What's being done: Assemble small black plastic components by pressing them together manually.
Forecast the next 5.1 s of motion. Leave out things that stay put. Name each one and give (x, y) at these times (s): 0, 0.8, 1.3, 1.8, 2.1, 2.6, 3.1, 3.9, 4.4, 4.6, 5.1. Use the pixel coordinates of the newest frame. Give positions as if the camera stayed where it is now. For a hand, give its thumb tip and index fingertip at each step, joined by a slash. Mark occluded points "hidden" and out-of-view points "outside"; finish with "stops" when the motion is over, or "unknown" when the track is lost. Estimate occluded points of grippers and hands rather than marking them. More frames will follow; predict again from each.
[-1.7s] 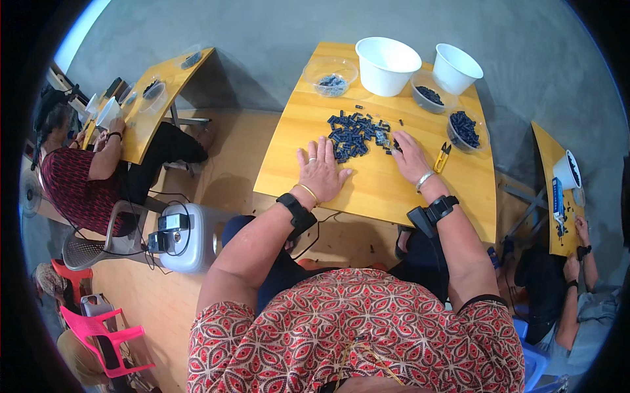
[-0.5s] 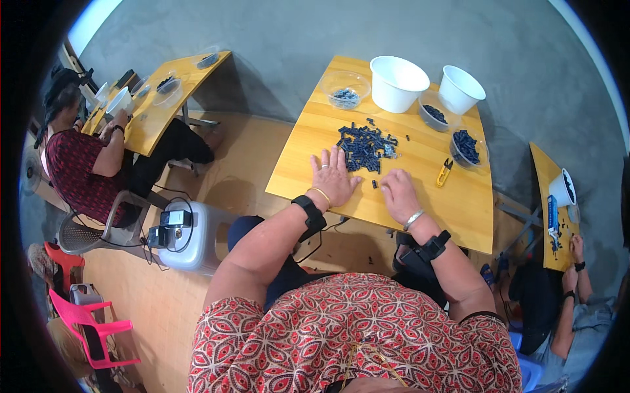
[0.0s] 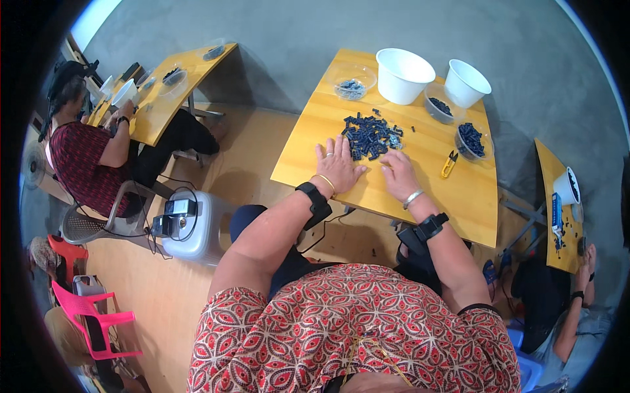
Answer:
black plastic housing: hidden hidden (343, 152) (343, 152) (343, 152) (343, 152) (343, 153) (362, 165) stops
left hand: (362, 168)/(342, 140) (347, 143)/(344, 135) (326, 155)/(337, 151) (344, 162)/(352, 162) (319, 151)/(325, 147) (327, 154)/(326, 146) (330, 157)/(332, 148) (360, 167)/(366, 171) stops
right hand: (383, 171)/(382, 165) (394, 196)/(393, 183) (395, 173)/(395, 168) (379, 167)/(378, 164) (377, 161)/(376, 157) (351, 160)/(351, 152) (347, 161)/(345, 156) (414, 154)/(413, 149) (410, 163)/(411, 160) (409, 162)/(409, 158) (391, 166)/(393, 159)

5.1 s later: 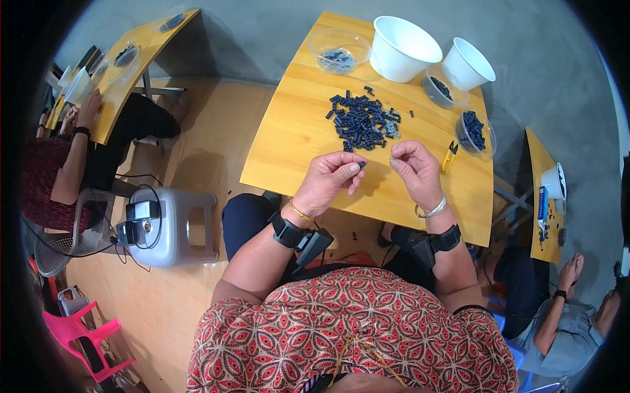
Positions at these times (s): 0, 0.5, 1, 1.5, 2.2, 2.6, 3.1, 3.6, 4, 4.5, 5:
black plastic housing: (361, 164) (359, 166) (360, 164) (350, 160) (355, 164) (363, 177) (367, 180) (361, 168) stops
small metal clip: (393, 159) (377, 169) (367, 163) (370, 160) (364, 163) hidden hidden hidden hidden hidden hidden
left hand: (354, 169)/(362, 165) (353, 167)/(364, 165) (358, 165)/(363, 158) (354, 164)/(360, 156) (357, 172)/(363, 161) (360, 180)/(366, 175) (365, 186)/(369, 184) (358, 175)/(365, 171) (354, 172)/(362, 165) stops
right hand: (390, 164)/(394, 156) (379, 173)/(381, 166) (370, 166)/(371, 159) (373, 163)/(375, 157) (371, 163)/(370, 163) (374, 178)/(370, 176) (383, 189)/(377, 181) (389, 150)/(388, 148) (396, 151)/(397, 149) (380, 161)/(376, 164) (373, 165)/(373, 164)

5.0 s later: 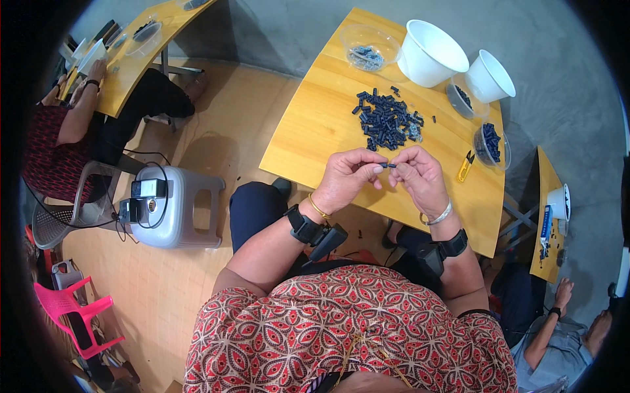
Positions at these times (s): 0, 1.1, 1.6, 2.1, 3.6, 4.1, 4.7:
black plastic housing: (383, 165) (383, 164) (385, 165) (385, 180) hidden (376, 156) (388, 165)
left hand: (378, 171)/(385, 164) (376, 168)/(381, 164) (384, 170)/(388, 165) (376, 183)/(378, 181) (371, 183)/(369, 187) (379, 162)/(378, 166) (376, 168)/(382, 168)
right hand: (396, 166)/(397, 165) (399, 167)/(394, 162) (389, 179)/(392, 175) (389, 183)/(389, 182) (384, 165)/(384, 160) (390, 173)/(393, 162) (393, 170)/(394, 166)

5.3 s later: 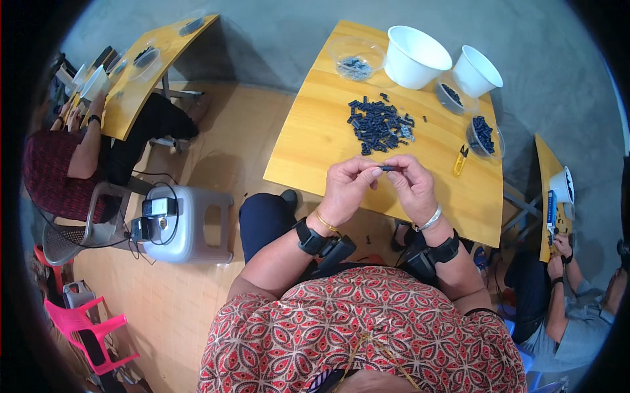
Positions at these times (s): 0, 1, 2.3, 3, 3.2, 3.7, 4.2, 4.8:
left hand: (376, 174)/(379, 174) (374, 179)/(378, 178) (372, 176)/(377, 175) (366, 170)/(370, 171) (344, 160)/(347, 156) (360, 172)/(360, 169) (365, 177)/(366, 168) (352, 166)/(359, 161)
right hand: (386, 174)/(386, 166) (434, 142)/(434, 137) (417, 149)/(419, 147) (389, 174)/(388, 168) (374, 164)/(372, 157) (387, 160)/(388, 157) (378, 173)/(374, 166) (370, 164)/(364, 158)

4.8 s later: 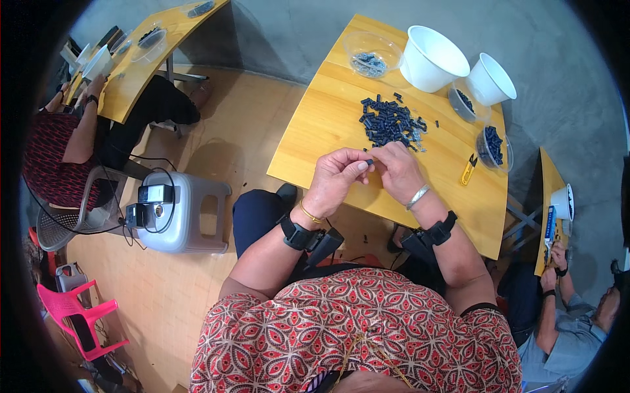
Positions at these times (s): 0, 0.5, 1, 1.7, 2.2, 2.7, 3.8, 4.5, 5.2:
black plastic housing: (370, 162) (335, 139) (337, 142) (370, 159) (380, 172) (379, 170) (385, 170) (381, 168) (383, 173)
left hand: (363, 166)/(370, 161) (332, 144)/(337, 139) (331, 147)/(336, 142) (363, 164)/(368, 159) (373, 172)/(378, 171) (372, 172)/(379, 171) (377, 175)/(383, 167) (379, 174)/(383, 164) (380, 179)/(382, 174)
right hand: (380, 165)/(374, 158) (374, 158)/(371, 152) (358, 182)/(360, 179) (424, 154)/(426, 152) (429, 164)/(432, 161) (432, 162)/(432, 158) (398, 172)/(399, 167) (390, 176)/(390, 172) (395, 175)/(391, 173)

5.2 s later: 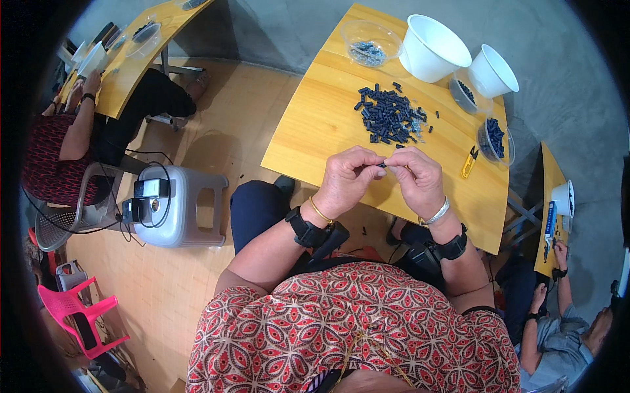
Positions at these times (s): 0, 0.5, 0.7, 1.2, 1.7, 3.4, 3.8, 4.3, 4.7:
black plastic housing: (382, 165) (383, 165) (382, 162) (384, 174) (387, 177) (386, 167) (385, 170) (386, 178) (389, 171)
left hand: (378, 171)/(381, 165) (379, 170)/(381, 165) (378, 169)/(381, 164) (381, 177)/(383, 174) (382, 182)/(385, 180) (379, 170)/(383, 166) (379, 172)/(382, 168) (382, 181)/(385, 181) (380, 176)/(383, 172)
right hand: (394, 167)/(390, 165) (395, 168)/(389, 159) (398, 175)/(395, 150) (395, 187)/(394, 167) (394, 179)/(395, 176) (396, 171)/(398, 167) (392, 174)/(393, 170) (388, 183)/(390, 185) (398, 175)/(398, 170)

